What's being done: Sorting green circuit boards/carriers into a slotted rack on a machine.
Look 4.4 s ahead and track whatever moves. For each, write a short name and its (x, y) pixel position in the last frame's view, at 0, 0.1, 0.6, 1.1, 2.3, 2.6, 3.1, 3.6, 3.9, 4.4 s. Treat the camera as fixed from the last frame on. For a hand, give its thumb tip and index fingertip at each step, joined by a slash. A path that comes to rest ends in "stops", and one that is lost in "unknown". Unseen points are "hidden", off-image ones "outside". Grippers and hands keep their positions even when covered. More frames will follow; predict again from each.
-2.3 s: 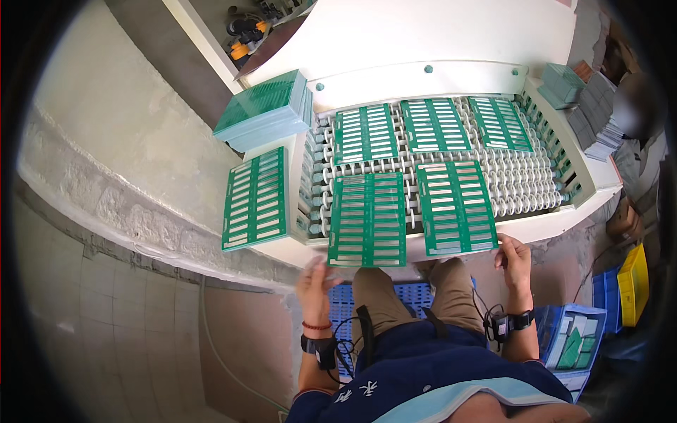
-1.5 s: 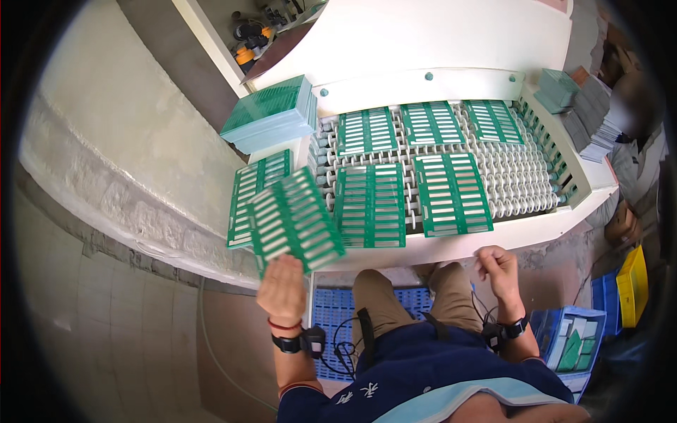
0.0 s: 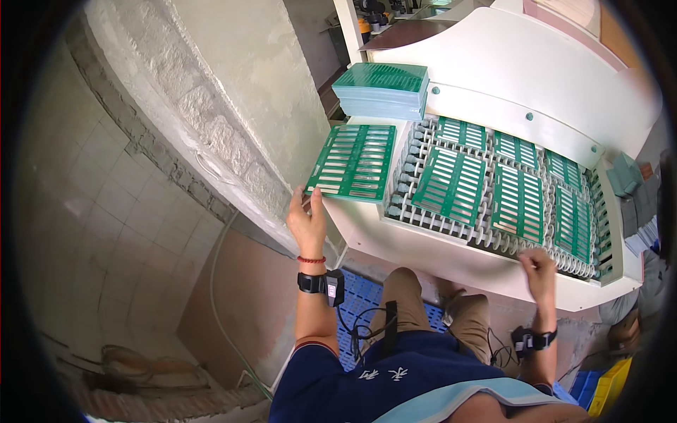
green slotted circuit board: (354, 161) (352, 161) (356, 163) (376, 168) (466, 247) (503, 258) (540, 243) (579, 242) stops
green slotted circuit board: hidden hidden hidden hidden hidden (465, 229) (472, 216) (476, 207) stops
left hand: (318, 193)/(306, 187) (319, 191)/(307, 187) (334, 200)/(313, 191) (331, 202)/(312, 193) (407, 276)/(423, 268) (403, 266)/(413, 260) (397, 248)/(406, 244) (380, 250)/(387, 249) (340, 241)/(345, 238) (297, 198)/(317, 197)
right hand: (525, 260)/(525, 257) (489, 258)/(489, 254) (392, 187)/(398, 192) (417, 192)/(416, 198) (488, 292)/(483, 293) (522, 294)/(513, 296) (550, 285)/(545, 286) (587, 289)/(585, 288) (597, 306)/(594, 305) (556, 286)/(549, 288)

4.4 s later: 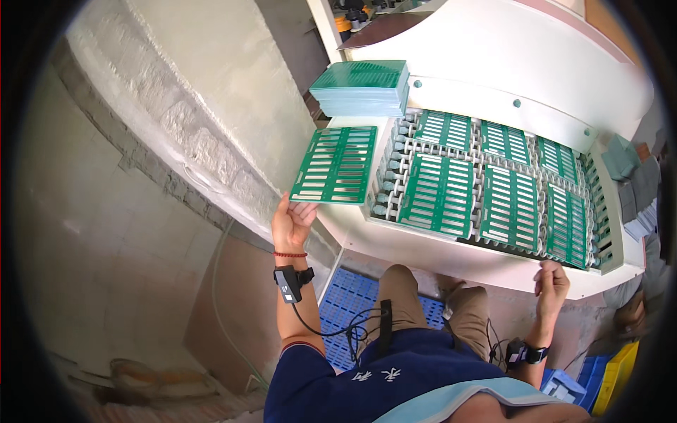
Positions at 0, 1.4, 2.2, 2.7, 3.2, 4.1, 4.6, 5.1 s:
green slotted circuit board: (336, 164) (393, 233) (453, 271) (496, 277) (502, 264) (567, 264) stops
green slotted circuit board: hidden hidden hidden (439, 268) (439, 255) (431, 231) stops
left hand: (284, 195)/(303, 192) (345, 276)/(362, 265) (406, 298)/(418, 291) (388, 280)/(400, 277) (387, 262)/(399, 260) (316, 242)/(326, 235) (411, 142)/(393, 122) (392, 104)/(387, 87)
right hand: (549, 267)/(542, 269) (442, 263)/(438, 268) (468, 313)/(467, 311) (518, 313)/(509, 319) (522, 299)/(514, 305) (590, 300)/(585, 298) (597, 296)/(593, 293) (587, 336)/(581, 334)

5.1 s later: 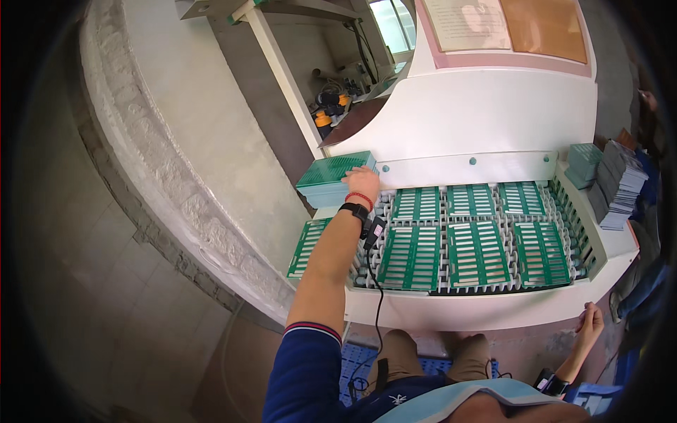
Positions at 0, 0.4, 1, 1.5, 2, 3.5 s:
stack of green circuit boards: (334, 173) (331, 179) (332, 184) (325, 188) (326, 268) (323, 270)
left hand: (368, 182)/(362, 169) (353, 197)/(354, 193) (325, 194)/(340, 206) (324, 197)/(327, 196) (300, 291)/(309, 286) (307, 293)/(291, 291)
right hand: (593, 307)/(586, 310) (584, 312)/(578, 314) (567, 309)/(560, 311) (581, 339)/(574, 341) (554, 307)/(547, 310) (351, 283)/(363, 279)

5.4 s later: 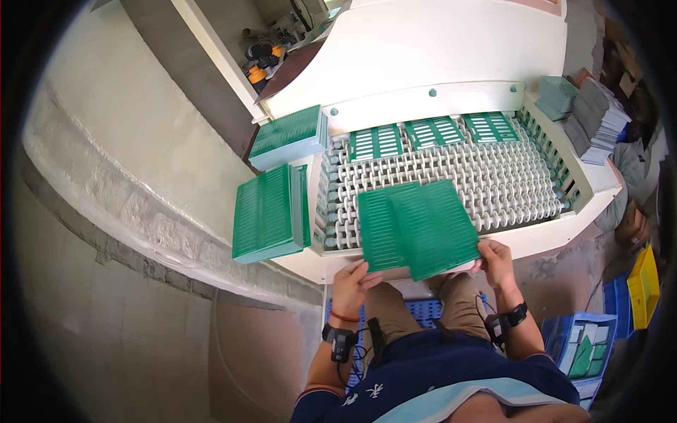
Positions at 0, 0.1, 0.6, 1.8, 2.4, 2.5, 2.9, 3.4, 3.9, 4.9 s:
green fine-slit circuit board: (435, 228) (460, 211) (524, 191) (481, 116) stops
green fine-slit circuit board: (385, 227) (392, 222) (390, 211) (370, 139) stops
green fine-slit circuit board: hidden hidden hidden hidden (244, 213) (245, 213) (245, 212) (299, 213) (399, 233) (466, 203)
left hand: (366, 266)/(373, 262) (360, 263)/(365, 260) (378, 267)/(372, 250) (319, 268)/(291, 252) (254, 243)/(238, 247) (255, 243)/(239, 247) (253, 241)/(241, 251) (298, 275)/(286, 263) (375, 288)/(393, 281) (351, 267)/(365, 262)
right hand: (480, 245)/(474, 252) (501, 236)/(494, 241) (560, 218)/(555, 223) (513, 209)/(518, 192) (305, 216)/(317, 213) (296, 215)/(311, 216) (297, 217)/(308, 218) (385, 220)/(382, 223) (455, 271)/(451, 272) (519, 234)/(517, 239)

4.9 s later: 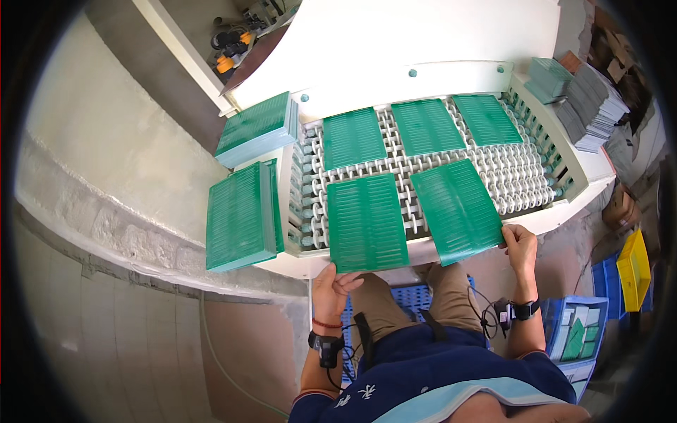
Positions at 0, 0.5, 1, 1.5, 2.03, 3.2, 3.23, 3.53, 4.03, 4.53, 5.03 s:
green fine-slit circuit board: (458, 210) (461, 190) (519, 184) (520, 170) (459, 184) stops
green fine-slit circuit board: (366, 223) (352, 158) stops
green fine-slit circuit board: hidden (456, 195) (423, 143) stops
green fine-slit circuit board: hidden hidden hidden hidden hidden (222, 224) (223, 223) (221, 226) (287, 264) (382, 253) (446, 209)
left hand: (332, 269)/(346, 263) (333, 274)/(348, 270) (325, 281)/(337, 278) (311, 287)/(322, 284) (211, 279)/(203, 271) (224, 256)/(213, 263) (224, 256)/(213, 263) (226, 259)/(215, 266) (295, 301)/(311, 282) (366, 290)/(377, 282) (336, 271)/(345, 266)
right hand: (508, 230)/(505, 235) (503, 218)/(502, 224) (557, 205)/(553, 210) (511, 220)/(522, 196) (468, 236)/(471, 221) (271, 230)/(283, 226) (271, 230)/(284, 226) (275, 230)/(289, 220) (390, 253)/(386, 252) (445, 266)/(442, 272) (498, 235)/(493, 247)

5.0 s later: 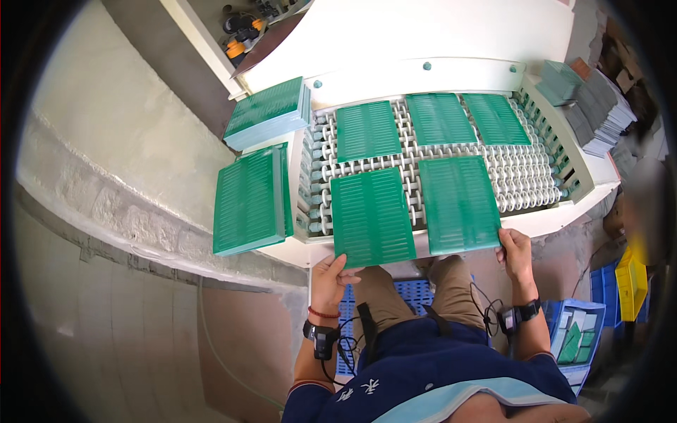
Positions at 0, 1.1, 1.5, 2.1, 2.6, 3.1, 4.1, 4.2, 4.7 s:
green fine-slit circuit board: (460, 203) (519, 170) stops
green fine-slit circuit board: (371, 217) (381, 188) (352, 186) stops
green fine-slit circuit board: hidden hidden hidden (244, 201) (249, 200) (317, 206) (393, 235) (394, 231) (462, 211)
left hand: (343, 260)/(352, 255) (378, 241)/(371, 224) (290, 264)/(271, 252) (221, 243)/(219, 249) (241, 248)/(227, 251) (285, 281)/(284, 262) (362, 286)/(374, 280) (364, 286)/(373, 279) (349, 269)/(356, 262)
right hand: (504, 232)/(498, 244) (551, 218)/(553, 219) (463, 246)/(465, 244) (286, 228)/(300, 217) (288, 212)/(300, 212) (373, 218)/(371, 221) (439, 265)/(439, 265) (443, 258)/(442, 261) (509, 235)/(505, 244)

